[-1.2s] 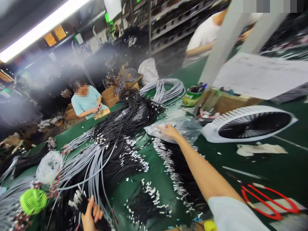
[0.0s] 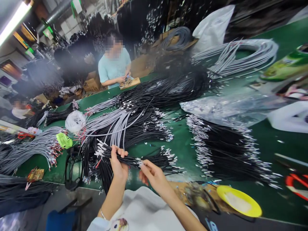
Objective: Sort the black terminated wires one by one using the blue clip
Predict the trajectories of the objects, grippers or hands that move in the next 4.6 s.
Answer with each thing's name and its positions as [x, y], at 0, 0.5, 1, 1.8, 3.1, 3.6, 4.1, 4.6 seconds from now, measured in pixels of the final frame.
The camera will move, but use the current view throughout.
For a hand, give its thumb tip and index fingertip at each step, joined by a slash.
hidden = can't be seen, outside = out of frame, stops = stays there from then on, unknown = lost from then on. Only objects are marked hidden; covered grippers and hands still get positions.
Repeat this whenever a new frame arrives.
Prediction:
bundle of short black wires with white terminals: [120, 158] [105, 156] [107, 159] [110, 160] [103, 163] [104, 164] [103, 162] [106, 162]
left hand: [116, 145]/[117, 151] [94, 144]/[97, 149] [98, 148]/[101, 154] [100, 146]/[104, 154] [94, 150]/[98, 158] [94, 151]/[97, 159] [96, 151]/[97, 158] [99, 153]/[100, 157]
right hand: [139, 163]/[139, 169] [139, 162]/[139, 167] [120, 165]/[126, 172] [125, 170]/[131, 178] [121, 167]/[124, 177] [117, 174]/[126, 184] [119, 176]/[122, 180] [115, 171]/[122, 176]

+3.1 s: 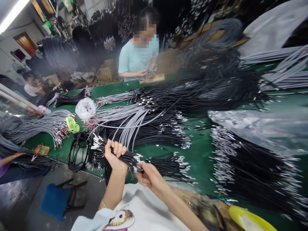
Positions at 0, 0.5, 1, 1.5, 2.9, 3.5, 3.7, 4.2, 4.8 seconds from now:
bundle of short black wires with white terminals: [118, 153] [117, 154] [117, 153] [120, 153] [120, 157] [120, 157] [121, 158] [123, 157] [125, 160]
left hand: [110, 138]/[113, 148] [108, 140]/[110, 148] [111, 140]/[111, 147] [114, 142]/[114, 147] [115, 142]/[114, 150] [120, 147]/[117, 151] [122, 150]/[119, 154] [125, 149]/[123, 151] [122, 145]/[121, 149]
right hand: [139, 162]/[137, 172] [132, 168]/[138, 179] [136, 170]/[134, 174] [131, 165]/[135, 170] [135, 169]/[143, 176] [135, 164]/[142, 172] [135, 165]/[139, 171] [132, 171]/[139, 173] [140, 162]/[140, 166]

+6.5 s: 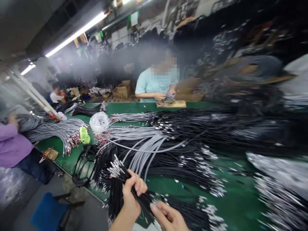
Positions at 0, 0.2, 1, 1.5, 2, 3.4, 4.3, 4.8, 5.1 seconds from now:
bundle of short black wires with white terminals: [136, 189] [133, 190] [128, 177] [135, 179] [137, 180] [139, 187] [141, 184] [143, 187] [143, 186]
left hand: [135, 175]/[133, 181] [134, 176]/[133, 183] [126, 162]/[126, 173] [127, 160]/[128, 166] [129, 162]/[132, 170] [132, 168]/[132, 177] [137, 165]/[135, 172] [136, 167]/[137, 174] [136, 167]/[136, 175]

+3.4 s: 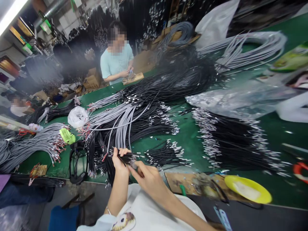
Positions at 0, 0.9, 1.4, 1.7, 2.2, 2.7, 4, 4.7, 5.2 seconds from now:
bundle of short black wires with white terminals: [124, 158] [126, 154] [127, 155] [128, 155] [128, 156] [126, 155] [175, 168] [185, 154] [187, 164]
left hand: [116, 147]/[118, 153] [118, 142]/[118, 148] [118, 144]/[120, 149] [119, 144]/[120, 150] [120, 145]/[121, 152] [114, 145]/[117, 150] [175, 169]/[173, 171] [175, 160]/[171, 155] [178, 172]/[173, 160]
right hand: [132, 167]/[132, 167] [138, 166]/[140, 175] [137, 168]/[134, 165] [134, 167]/[134, 161] [136, 166]/[136, 164] [142, 168]/[138, 171] [187, 171]/[192, 183] [248, 134]/[247, 143] unknown

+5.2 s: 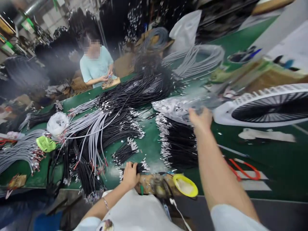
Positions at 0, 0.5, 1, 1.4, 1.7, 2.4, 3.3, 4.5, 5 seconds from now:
bundle of short black wires with white terminals: [135, 169] [124, 170] stops
bundle of short black wires with white terminals: [125, 152] [125, 151] [124, 154] [116, 153] [117, 154] [112, 159] [105, 187] [89, 164] [87, 166]
left hand: [138, 173]/[137, 162] [134, 161]/[126, 146] [125, 156]/[123, 154] [121, 156]/[120, 158] [122, 157]/[120, 155] [117, 162]/[117, 164] [115, 183]/[119, 180] [93, 156]/[92, 154] [91, 156]/[92, 158]

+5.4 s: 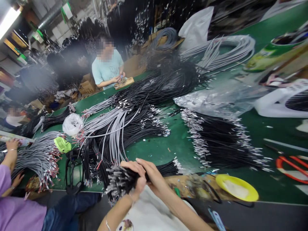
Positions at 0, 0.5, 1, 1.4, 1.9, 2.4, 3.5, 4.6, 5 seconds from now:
bundle of short black wires with white terminals: [125, 179] [119, 171] [119, 169] [123, 165] [130, 158] [103, 156] [117, 163] [120, 161] [121, 163]
right hand: [136, 157]/[139, 167] [136, 156]/[148, 175] [138, 160]/[146, 178] [137, 163]/[145, 182] [138, 164]/[152, 178] [152, 158]/[160, 170] [136, 165]/[141, 171] [137, 164]/[144, 177] [138, 169]/[137, 178]

